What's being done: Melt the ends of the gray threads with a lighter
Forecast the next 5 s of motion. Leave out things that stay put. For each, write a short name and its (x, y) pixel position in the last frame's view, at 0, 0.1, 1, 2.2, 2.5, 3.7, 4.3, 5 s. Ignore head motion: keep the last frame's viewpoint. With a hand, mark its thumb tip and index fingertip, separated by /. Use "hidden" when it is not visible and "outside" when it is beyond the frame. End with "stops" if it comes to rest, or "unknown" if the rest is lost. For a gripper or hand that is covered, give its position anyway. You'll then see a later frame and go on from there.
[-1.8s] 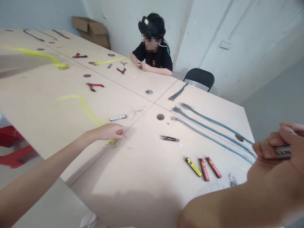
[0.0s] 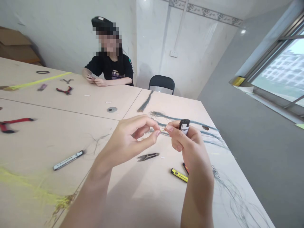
white and black lighter: (184, 127) (184, 127) (184, 126) (182, 131) (184, 129) (186, 127) (187, 126) (157, 175)
left hand: (155, 131)/(156, 135) (156, 130)/(158, 133) (160, 128)/(161, 131) (163, 127)/(157, 134) (163, 131)/(157, 136) (164, 127)/(164, 133) (163, 126)/(158, 139) (155, 125)/(151, 137)
right hand: (165, 125)/(166, 133) (166, 124)/(166, 131) (167, 122)/(168, 130) (165, 130)/(167, 136) (166, 128)/(169, 135) (167, 124)/(169, 132) (170, 124)/(170, 132) (157, 175)/(152, 166)

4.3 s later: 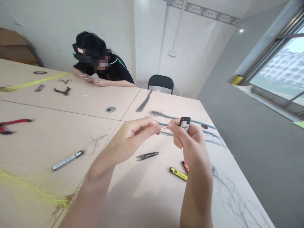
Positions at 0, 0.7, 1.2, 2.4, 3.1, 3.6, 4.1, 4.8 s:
white and black lighter: (185, 125) (156, 174) (151, 180) (151, 180) (175, 121) (170, 121) (172, 124) (173, 130)
thin gray thread with gold clasp: (164, 128) (156, 129) (156, 131) (156, 129) (162, 126) (163, 124) (163, 124) (166, 128)
left hand: (160, 125)/(156, 138) (153, 124)/(149, 136) (154, 126)/(150, 138) (152, 127)/(150, 137) (158, 121)/(157, 134) (158, 120)/(156, 132) (159, 120)/(156, 132) (164, 122)/(160, 135)
right hand: (167, 123)/(168, 131) (156, 174)/(151, 165) (148, 162)/(144, 155) (153, 185)/(150, 178) (169, 119)/(164, 123) (169, 118)/(161, 118) (165, 122)/(166, 124) (172, 119)/(173, 135)

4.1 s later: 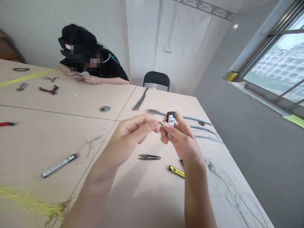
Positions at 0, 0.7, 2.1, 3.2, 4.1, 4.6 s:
white and black lighter: (171, 124) (172, 129) (172, 128) (178, 126) (186, 128) (187, 128)
thin gray thread with gold clasp: (162, 124) (165, 129) (165, 125) (164, 124) (167, 134) (168, 135)
left hand: (157, 120)/(155, 133) (162, 123)/(159, 135) (160, 123)/(159, 134) (160, 122)/(157, 135) (165, 133)/(164, 144) (164, 135)/(165, 145)
right hand: (164, 122)/(164, 124) (171, 118)/(173, 135) (174, 119)/(173, 136) (181, 110)/(170, 127) (170, 130)/(172, 139) (168, 132)/(173, 141)

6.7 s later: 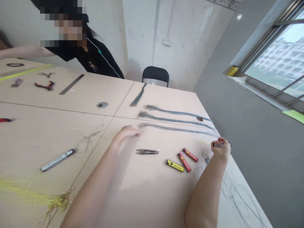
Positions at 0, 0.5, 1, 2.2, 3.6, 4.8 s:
white and black lighter: (220, 145) (220, 144) hidden (225, 132) (235, 134) (234, 134)
left hand: (146, 131)/(140, 135) (140, 133)/(135, 136) (139, 133)/(133, 133) (143, 116)/(139, 117) (144, 129)/(142, 131) (139, 133)/(137, 133)

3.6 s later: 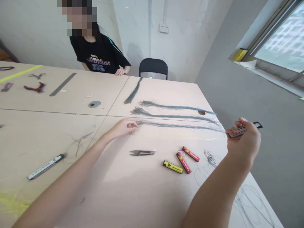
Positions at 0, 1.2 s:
left hand: (138, 128)/(136, 130) (132, 133)/(131, 132)

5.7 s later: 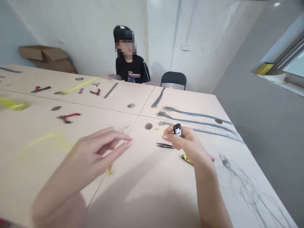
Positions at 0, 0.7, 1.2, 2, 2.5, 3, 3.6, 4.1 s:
white and black lighter: (178, 131) (198, 124) (195, 131) (198, 123) (198, 120) (173, 125) (164, 158) (164, 158)
dark metal thread snips: (165, 146) (165, 146) (165, 146) (165, 146) (165, 146) (165, 146) (162, 144) (176, 127)
thin gray thread with gold clasp: (148, 138) (177, 128) (176, 129) (179, 121) (180, 119) (169, 113) (170, 113) (173, 108)
right hand: (163, 135)/(165, 139) (182, 123)/(181, 129) (177, 131)/(178, 133) (182, 121)/(182, 124) (181, 118)/(182, 124) (169, 129)/(167, 130) (162, 153)/(160, 147) (175, 131)/(173, 128)

